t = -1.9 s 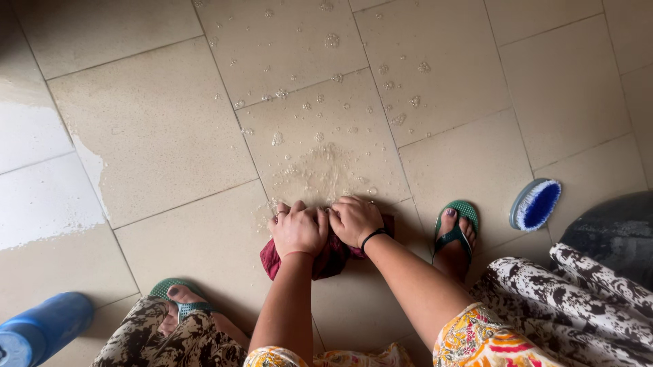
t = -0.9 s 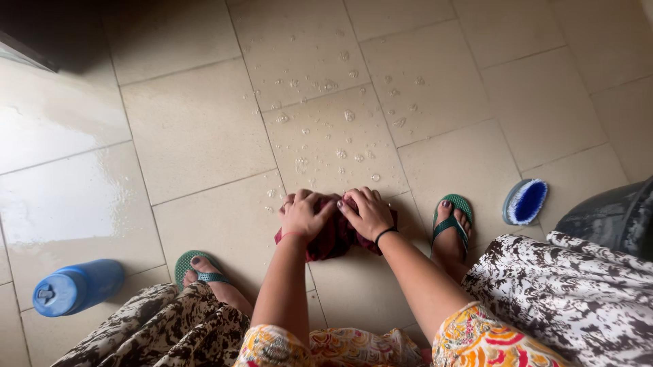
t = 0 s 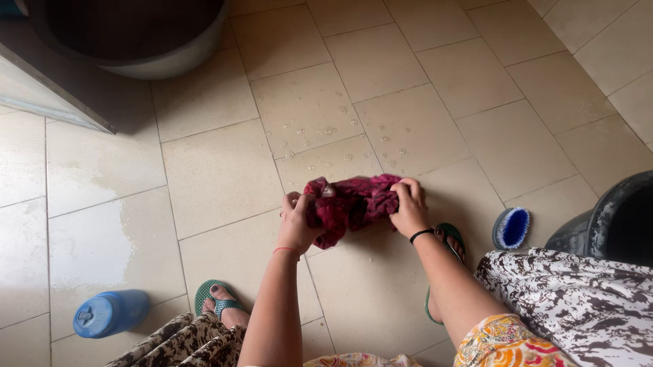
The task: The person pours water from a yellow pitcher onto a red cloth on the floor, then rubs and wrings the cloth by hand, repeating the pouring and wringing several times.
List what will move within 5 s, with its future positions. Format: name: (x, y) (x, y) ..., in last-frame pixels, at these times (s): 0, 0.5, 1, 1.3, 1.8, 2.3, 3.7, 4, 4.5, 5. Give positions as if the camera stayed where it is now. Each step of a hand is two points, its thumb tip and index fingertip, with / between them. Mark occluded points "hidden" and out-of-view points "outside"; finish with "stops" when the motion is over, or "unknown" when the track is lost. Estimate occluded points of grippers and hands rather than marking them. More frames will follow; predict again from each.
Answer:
dark red patterned cloth: (351, 206) (350, 200) (351, 208) (342, 213) (340, 211) (338, 206) (346, 187) stops
left hand: (326, 233)/(313, 197) (302, 219)/(303, 218) (294, 229)/(290, 211) (259, 232)/(252, 213) (296, 212)/(289, 193) (295, 208)/(298, 197) (326, 212)/(320, 194) (368, 201)/(353, 177) (330, 178)/(326, 175) (311, 169)/(306, 168)
right hand: (393, 217)/(391, 194) (399, 227)/(403, 205) (397, 225)/(387, 215) (410, 226)/(406, 223) (383, 197)/(382, 170) (374, 187)/(384, 181) (429, 157)/(450, 143) (403, 191)/(418, 175) (389, 185)/(402, 178) (380, 157)/(392, 143)

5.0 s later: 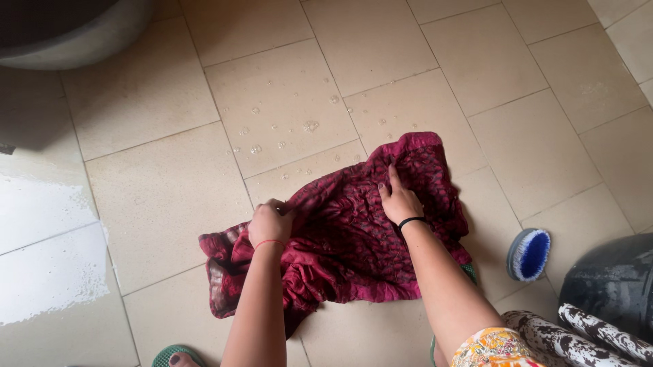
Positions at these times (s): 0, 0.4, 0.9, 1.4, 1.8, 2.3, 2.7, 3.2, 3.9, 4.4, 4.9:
dark red patterned cloth: (337, 230) (332, 229) (338, 221) (329, 208) (329, 210) (329, 202) stops
yellow plastic pitcher: hidden hidden hidden hidden hidden hidden hidden outside outside outside (612, 305)
left hand: (294, 212)/(286, 209) (260, 208)/(238, 188) (355, 238)/(333, 202) (356, 240)/(333, 203) (363, 252)/(334, 207) (394, 208)/(383, 166) (505, 211)/(512, 154) outside (652, 348)/outside (645, 325)/outside (628, 307)/(648, 257)
right hand: (382, 186)/(396, 164) (376, 200)/(381, 180) (363, 215)/(397, 179) (372, 210)/(396, 185) (368, 199)/(392, 166) (407, 214)/(393, 185) (535, 235)/(523, 177) outside outside (616, 342)/(625, 341) (581, 317)/(585, 312)

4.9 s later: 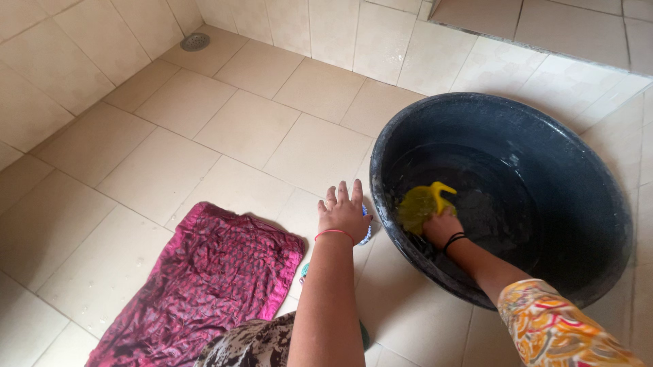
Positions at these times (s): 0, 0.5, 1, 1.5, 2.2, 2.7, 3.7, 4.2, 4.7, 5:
dark red patterned cloth: (202, 287) (202, 287) (202, 287) (202, 287) (202, 287) (202, 287) (202, 287) (202, 287) (202, 287) (199, 319)
yellow plastic pitcher: (423, 208) (424, 155) (315, 177) (231, 261) outside (173, 304) (334, 172) (472, 223) hidden hidden
left hand: (370, 216)/(355, 181) (349, 201)/(329, 173) (261, 186)/(251, 174) (258, 269)/(256, 268) outside (206, 298)/(224, 293) (261, 210)/(265, 204) (291, 194)/(296, 187) (213, 264)/(217, 260) (192, 344)/(180, 337)
right hand: (430, 228)/(432, 222) (421, 180)/(431, 176) (339, 203)/(345, 193) (275, 264)/(270, 258) outside (209, 342)/(207, 328) (348, 201)/(348, 188) (375, 194)/(369, 189) (231, 222)/(234, 218) (182, 261)/(179, 256)

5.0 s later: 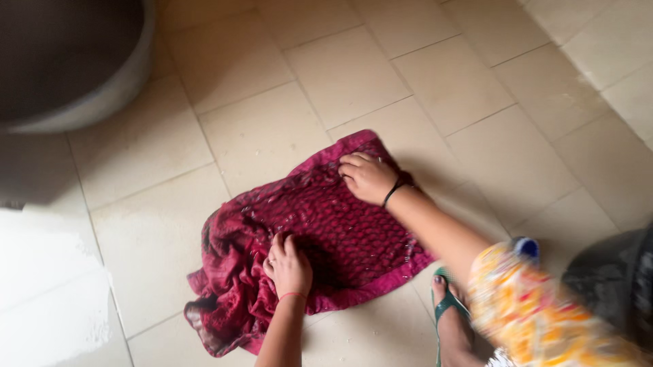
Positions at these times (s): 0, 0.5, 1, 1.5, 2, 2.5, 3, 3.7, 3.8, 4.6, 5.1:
left hand: (297, 254)/(288, 240) (302, 251)/(283, 229) (316, 257)/(300, 234) (323, 255)/(304, 233) (338, 253)/(322, 231) (324, 228)/(315, 212) (319, 232)/(303, 223) (315, 237)/(293, 213) (313, 233)/(292, 212) (317, 241)/(298, 218) (317, 240)/(298, 217)
right hand: (342, 182)/(339, 174) (338, 227)/(346, 200) (373, 216)/(397, 199) (405, 224)/(429, 211) (411, 213)/(440, 206) (379, 195)/(401, 176) (350, 182)/(371, 164) (284, 203)/(287, 175) (319, 175)/(321, 151) (315, 167)/(334, 146) (337, 157)/(359, 141)

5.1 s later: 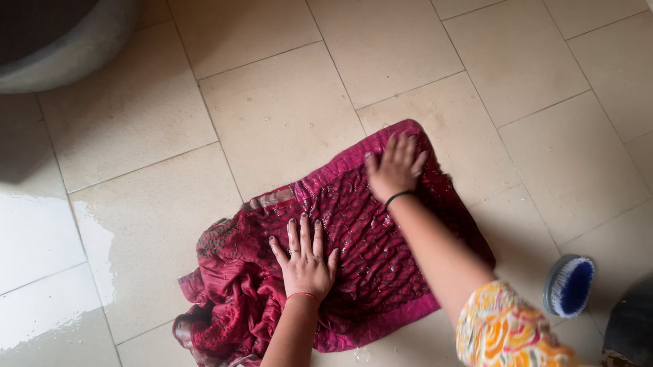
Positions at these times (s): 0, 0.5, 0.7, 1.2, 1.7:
right hand: (367, 151)/(394, 132) (376, 146)/(395, 122) (340, 186)/(361, 158) (388, 175)/(412, 155) (411, 190)/(432, 168)

